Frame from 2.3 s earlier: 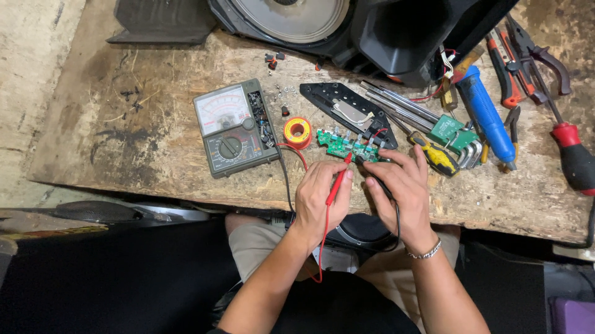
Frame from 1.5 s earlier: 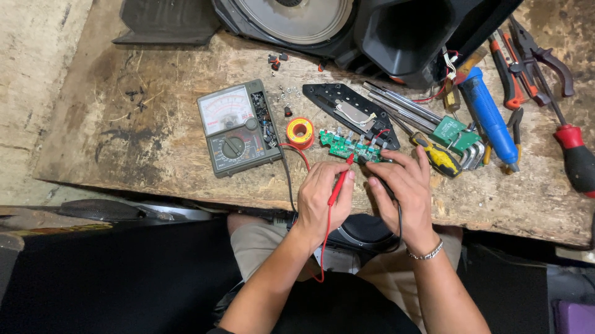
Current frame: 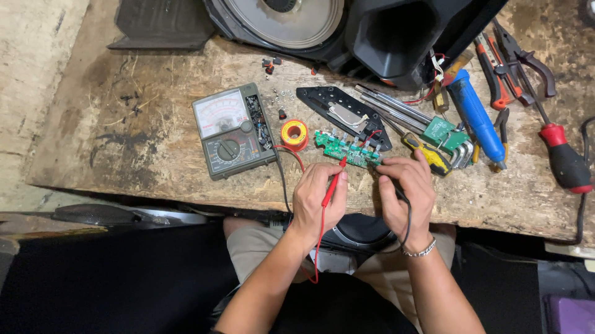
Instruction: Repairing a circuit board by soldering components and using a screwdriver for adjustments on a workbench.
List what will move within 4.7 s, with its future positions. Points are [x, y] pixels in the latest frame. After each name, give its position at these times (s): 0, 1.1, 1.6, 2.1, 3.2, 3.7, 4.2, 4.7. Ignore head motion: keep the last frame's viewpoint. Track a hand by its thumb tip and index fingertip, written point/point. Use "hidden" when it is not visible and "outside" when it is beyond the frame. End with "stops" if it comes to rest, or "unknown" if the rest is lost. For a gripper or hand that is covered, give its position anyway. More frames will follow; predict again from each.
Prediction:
green circuit board: [348, 150] [370, 167] [364, 158] [358, 154] [358, 119] [356, 124] stops
paintbrush with yellow and red handle: hidden hidden hidden hidden [546, 46] [407, 141] [412, 138] [412, 128]
left hand: [343, 173]/[341, 172] [353, 171]/[374, 152] [346, 162]/[362, 134] [341, 163]/[355, 132] [356, 130]/[346, 123] [355, 135]/[349, 116] [341, 133]/[350, 117] [339, 131]/[349, 118]

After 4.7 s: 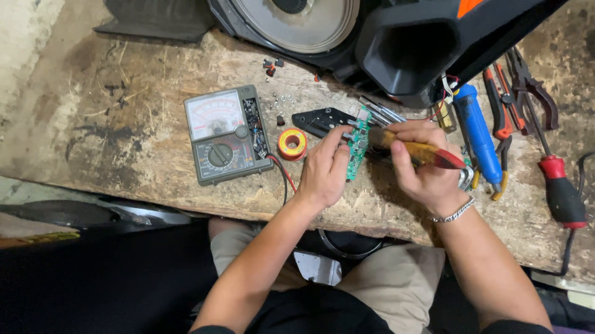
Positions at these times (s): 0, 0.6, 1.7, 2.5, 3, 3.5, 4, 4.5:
green circuit board: [358, 144] [363, 141] [353, 151] [369, 158] [370, 150] [369, 143] [377, 140] [377, 149]
paintbrush with yellow and red handle: [416, 150] [397, 172] [494, 108] stops
left hand: [341, 147]/[352, 134] [344, 148]/[356, 136] [354, 147]/[353, 133] [348, 155]/[370, 136] [366, 163]/[330, 114] [366, 158]/[345, 118] [370, 161]/[347, 120] [352, 151]/[347, 134]
right hand: [372, 172]/[370, 170] [382, 148]/[390, 145] [438, 142]/[432, 129] [392, 166]/[390, 146] [403, 151]/[406, 132] [402, 139]/[398, 125] [406, 131]/[405, 125] [401, 135]/[400, 129]

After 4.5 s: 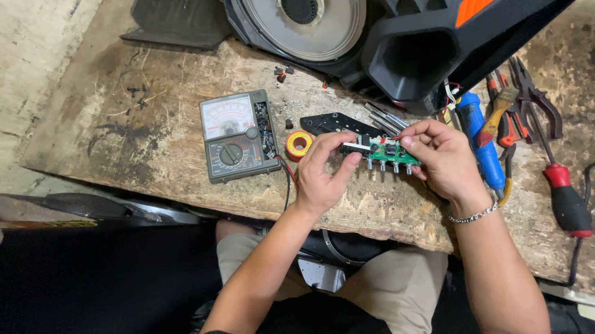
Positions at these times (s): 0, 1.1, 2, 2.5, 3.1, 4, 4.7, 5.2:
green circuit board: [381, 152] [388, 153] [382, 144] [380, 144] [378, 144] [375, 145] [365, 136] [333, 143]
left hand: [357, 153]/[352, 136] [375, 169]/[365, 131] [349, 137]/[356, 162] [346, 138]/[353, 162] [344, 139]/[350, 163] [343, 141]/[350, 160] [355, 149]/[346, 143] [317, 140]/[320, 136]
right hand: [405, 140]/[404, 135] [406, 143]/[405, 140] [425, 125]/[408, 127] [422, 127]/[407, 130] [421, 128]/[407, 130] [417, 130]/[404, 134] [408, 140]/[395, 136] [474, 113]/[474, 103]

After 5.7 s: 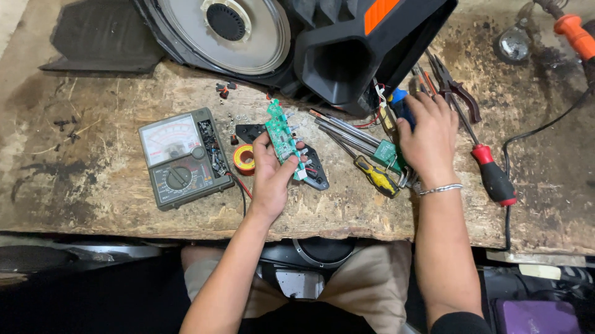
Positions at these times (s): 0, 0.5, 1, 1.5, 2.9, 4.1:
green circuit board: [284, 139] [292, 139] [293, 138] [282, 135] [272, 136] [276, 138]
screwdriver with clear yellowish handle: [387, 117] [397, 112] [415, 101] [461, 121] [340, 132] [348, 128]
left hand: [295, 161]/[280, 134] [281, 154]/[285, 132] [285, 152]/[282, 131] [286, 150]/[279, 129] [269, 142]/[270, 138] [274, 144]/[275, 139]
right hand: [398, 123]/[403, 106] [402, 122]/[410, 124] [450, 89]/[445, 93] [484, 125]/[463, 114] [361, 125]/[380, 120] [375, 124]/[379, 110]

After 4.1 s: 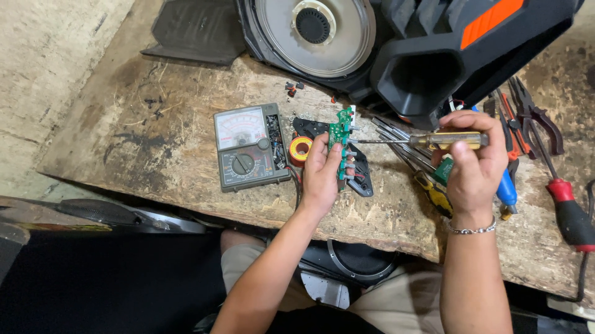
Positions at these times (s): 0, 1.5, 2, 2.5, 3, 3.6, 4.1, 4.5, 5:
right hand: [459, 140]/[461, 126] [449, 139]/[457, 138] [450, 131]/[450, 136] [450, 133]/[448, 137] [448, 135]/[451, 139] [459, 136]/[458, 121] [455, 130]/[461, 124] [466, 133]/[468, 125] [460, 127]/[455, 133]

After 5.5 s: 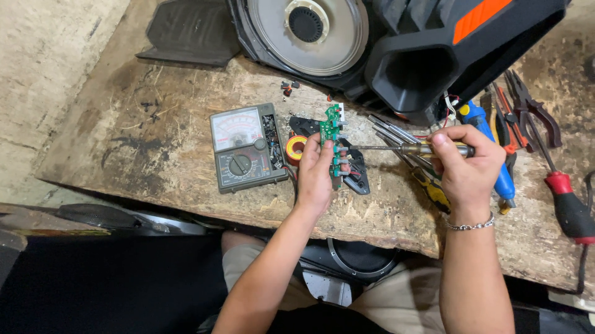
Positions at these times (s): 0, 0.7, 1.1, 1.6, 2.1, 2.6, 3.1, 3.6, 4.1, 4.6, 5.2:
right hand: [435, 133]/[435, 140] [438, 124]/[433, 142] [430, 134]/[435, 138] [430, 147]/[437, 137] [431, 137]/[433, 133] [426, 141]/[429, 136] [422, 143]/[430, 130] [419, 149]/[428, 141] [422, 150]/[426, 144] [421, 143]/[426, 143] [421, 143]/[425, 142]

